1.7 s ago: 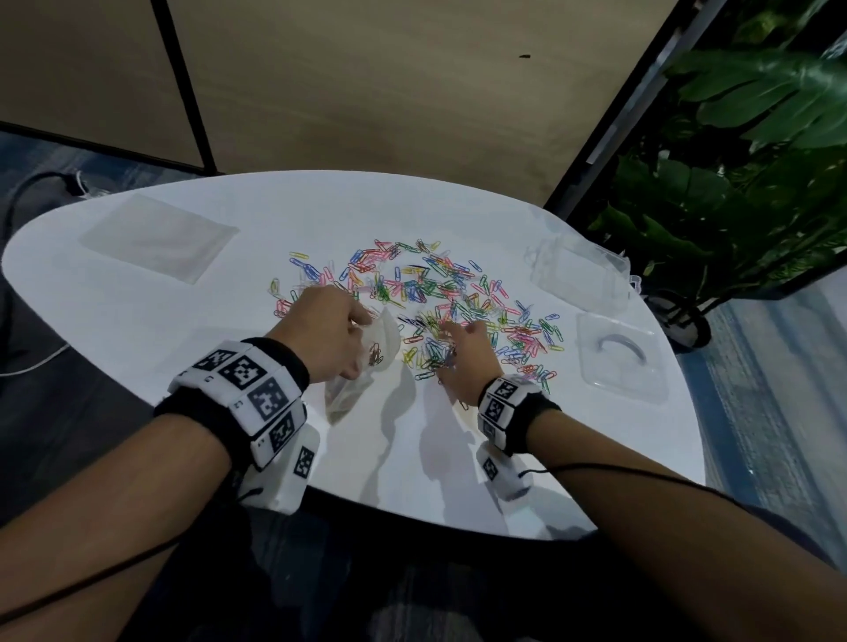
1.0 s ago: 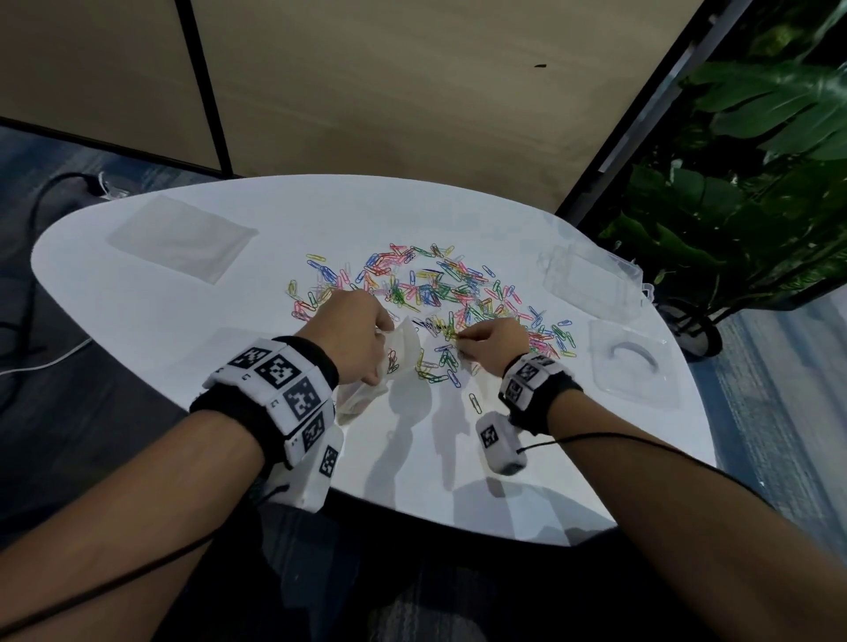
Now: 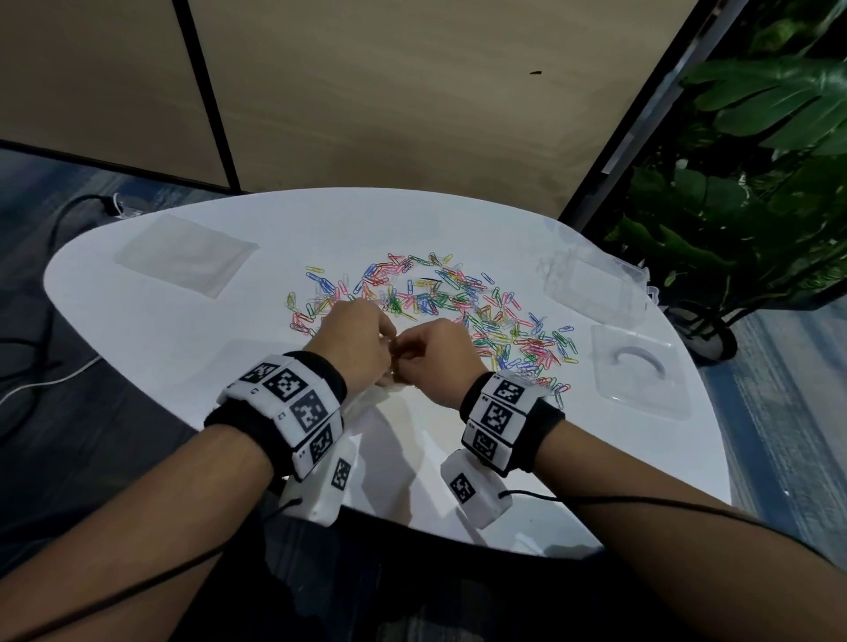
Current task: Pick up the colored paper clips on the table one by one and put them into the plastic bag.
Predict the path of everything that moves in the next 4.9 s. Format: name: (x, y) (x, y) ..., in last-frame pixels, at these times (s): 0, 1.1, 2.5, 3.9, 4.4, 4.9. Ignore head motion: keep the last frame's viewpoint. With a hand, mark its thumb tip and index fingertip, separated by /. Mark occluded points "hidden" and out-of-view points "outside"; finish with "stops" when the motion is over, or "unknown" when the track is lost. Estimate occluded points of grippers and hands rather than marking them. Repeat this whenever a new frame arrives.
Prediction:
small clear plastic bag: (372, 394) (358, 371) (363, 386) (388, 367) (370, 389) (374, 370)
bunch of colored paper clips: hidden hidden hidden (424, 321) (394, 355) hidden
left hand: (377, 337)/(396, 338) (330, 330)/(348, 321) (365, 327)/(380, 322) (382, 333)/(393, 326) (374, 330)/(385, 322) (363, 332)/(374, 323)
right hand: (406, 361)/(388, 358) (421, 352)/(416, 318) (393, 333)/(379, 331) (434, 317)/(427, 318) (397, 348)/(402, 340) (445, 317)/(425, 318)

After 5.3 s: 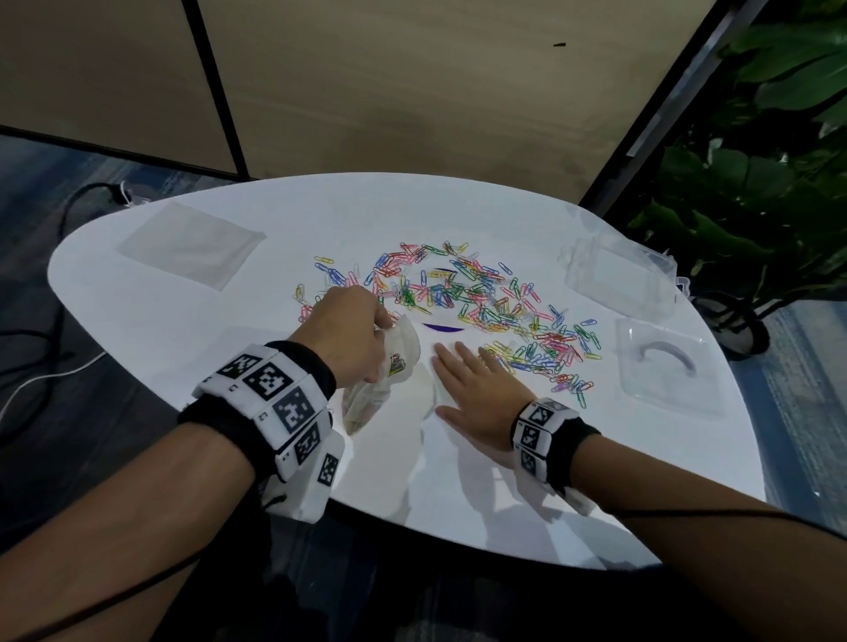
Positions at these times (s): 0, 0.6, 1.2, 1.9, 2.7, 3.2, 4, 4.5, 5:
small clear plastic bag: (386, 371) (408, 373) (407, 392) (406, 376) (418, 362) (423, 362) (427, 359) (440, 371) (430, 373)
bunch of colored paper clips: (488, 368) (498, 373) (451, 338) hidden hidden hidden hidden hidden hidden
bunch of colored paper clips: hidden hidden hidden hidden hidden (536, 370) (540, 360) (524, 343) (531, 325)
left hand: (374, 329)/(386, 321) (403, 342)/(413, 334) (412, 341)/(422, 334) (402, 333)/(413, 319) (401, 345)/(414, 328) (405, 342)/(417, 327) (414, 326)/(424, 317) (433, 338)/(446, 326) (425, 333)/(437, 325)
right hand: (439, 405)/(438, 356) (509, 367)/(499, 372) (448, 340)/(441, 343) (461, 325)/(437, 325) (541, 377)/(528, 370) (551, 329)/(550, 325) (540, 379)/(551, 347) (513, 359)/(523, 325) (527, 330)/(528, 330)

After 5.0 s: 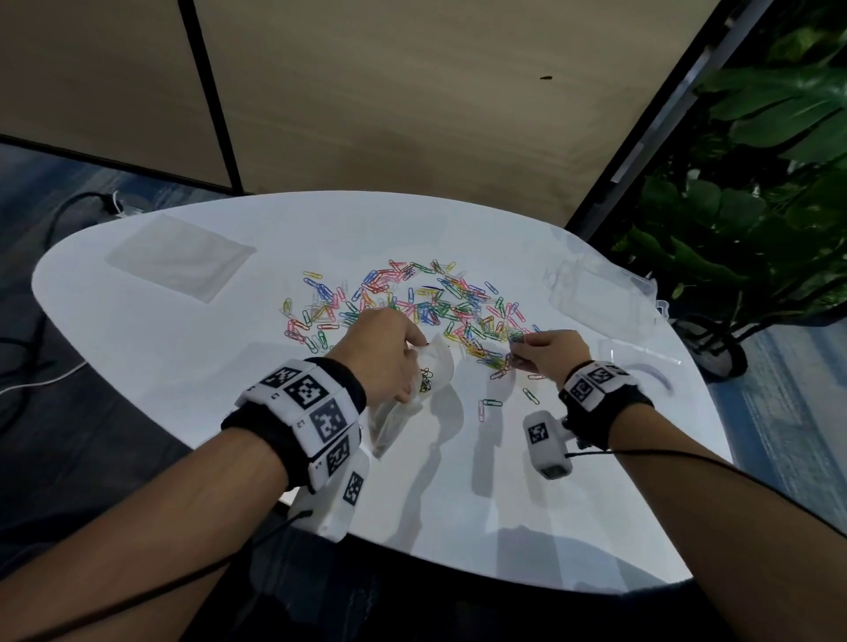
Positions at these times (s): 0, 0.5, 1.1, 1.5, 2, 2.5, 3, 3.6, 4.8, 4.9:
small clear plastic bag: (413, 389) (403, 407) (396, 406) (413, 385) (401, 383) (395, 388) (411, 382) (420, 397) (411, 374) (412, 375)
bunch of colored paper clips: (515, 344) (426, 353) (419, 373) hidden hidden hidden hidden hidden hidden hidden
bunch of colored paper clips: hidden hidden hidden hidden (495, 368) (465, 347) (492, 320) hidden hidden hidden
bunch of colored paper clips: hidden hidden hidden hidden hidden hidden hidden (572, 354) (529, 339) (536, 341)
left hand: (408, 350)/(421, 342) (411, 348)/(420, 342) (406, 346)/(415, 341) (402, 344)/(409, 340) (388, 343)/(397, 333) (384, 344)/(394, 336) (403, 351)/(409, 345) (430, 335)/(438, 336) (404, 340)/(411, 331) (404, 340)/(411, 328)
right hand: (510, 349)/(511, 349) (435, 351)/(430, 353) (433, 367)/(414, 357) (472, 346)/(463, 337) (470, 390)/(500, 354) (479, 348)/(469, 350) (504, 313)/(500, 313) (444, 347)/(437, 360) (529, 346)/(529, 348) (526, 344)/(529, 347)

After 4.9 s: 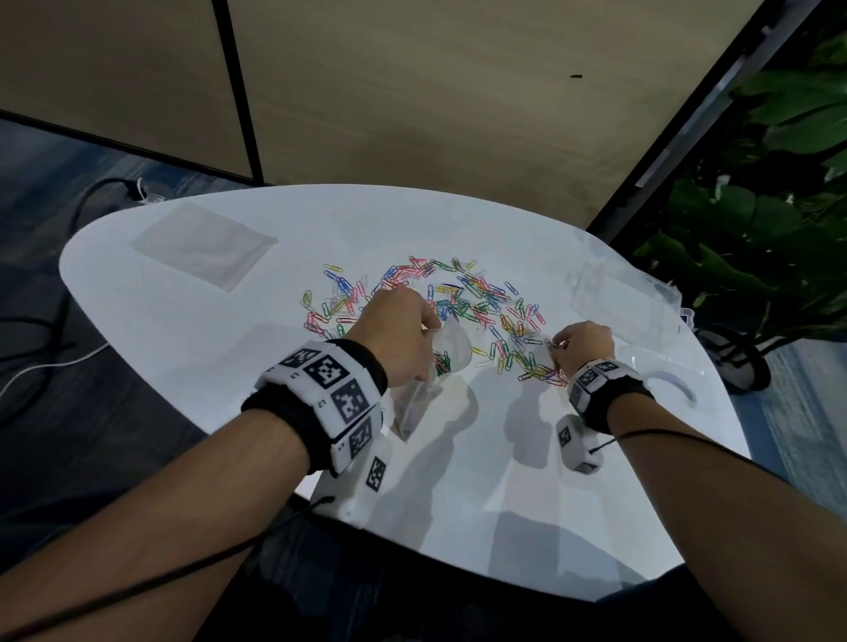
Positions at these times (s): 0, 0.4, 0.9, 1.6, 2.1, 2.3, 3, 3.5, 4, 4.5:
small clear plastic bag: (433, 373) (440, 375) (422, 394) (430, 371) (431, 372) (433, 373) (416, 395) (428, 375) (420, 375) (428, 376)
bunch of colored paper clips: (556, 344) (528, 305) hidden hidden hidden hidden hidden hidden hidden hidden
bunch of colored paper clips: hidden hidden hidden (542, 361) (526, 349) hidden hidden hidden hidden hidden
bunch of colored paper clips: hidden hidden hidden hidden hidden hidden hidden (523, 362) (493, 329) (519, 339)
left hand: (427, 337)/(434, 326) (435, 332)/(442, 327) (430, 330)/(444, 333) (420, 326)/(433, 325) (422, 327)/(433, 327) (425, 329)/(435, 327) (424, 333)/(439, 335) (415, 337)/(429, 329) (407, 331)/(421, 330) (418, 330)/(430, 327)
right hand: (546, 347)/(548, 350) (536, 307)/(534, 301) (449, 357)/(442, 353) (530, 385)/(546, 347) (526, 348)/(530, 359) (538, 332)/(538, 334) (452, 357)/(433, 363) (517, 407)/(549, 367) (488, 338)/(498, 322) (522, 328)/(522, 330)

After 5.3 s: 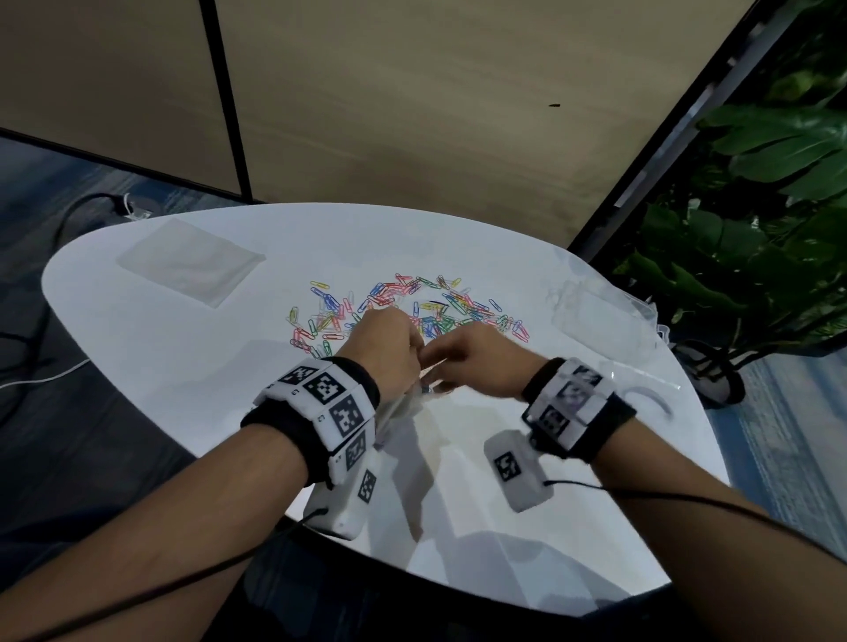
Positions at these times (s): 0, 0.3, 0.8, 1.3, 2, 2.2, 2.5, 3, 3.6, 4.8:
small clear plastic bag: (401, 409) (409, 390) (400, 389) (404, 391) (394, 400) (395, 410) (390, 407) (396, 387) (395, 388) (381, 401)
bunch of colored paper clips: hidden (508, 363) (498, 327) (493, 334) (418, 355) hidden hidden hidden hidden hidden
left hand: (409, 350)/(424, 357) (395, 351)/(408, 344) (385, 347)/(401, 343) (391, 346)/(404, 343) (399, 348)/(413, 346) (399, 349)/(415, 357) (394, 347)/(410, 352) (381, 346)/(396, 339) (379, 344)/(394, 338) (378, 345)/(396, 347)
right hand: (436, 374)/(416, 370) (505, 397)/(539, 349) (489, 336)/(519, 304) (498, 333)/(499, 334) (428, 353)/(425, 359) (415, 369)/(406, 364) (415, 366)/(405, 374) (512, 352)/(526, 345) (482, 348)/(473, 352) (407, 361)/(398, 357)

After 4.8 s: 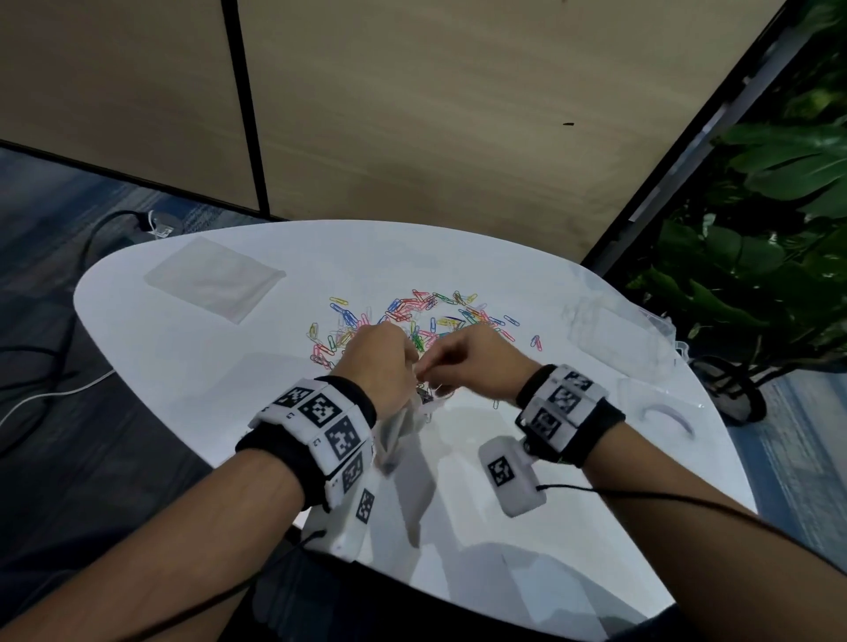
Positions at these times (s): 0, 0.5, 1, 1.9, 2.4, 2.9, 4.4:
small clear plastic bag: (404, 420) (409, 404) (410, 408) (403, 418) (398, 420) (393, 404) (379, 413)
bunch of colored paper clips: hidden (482, 366) (455, 346) (419, 374) hidden hidden hidden
left hand: (401, 363)/(419, 365) (388, 366)/(404, 360) (393, 364)/(407, 361) (400, 362)/(413, 359) (393, 358)/(411, 352) (371, 357)/(388, 355) (382, 360)/(393, 372)
right hand: (429, 379)/(420, 375) (472, 375)/(494, 357) (472, 349)/(461, 341) (424, 377)/(418, 368) (412, 380)/(405, 382) (524, 377)/(531, 366) (410, 371)/(395, 360)

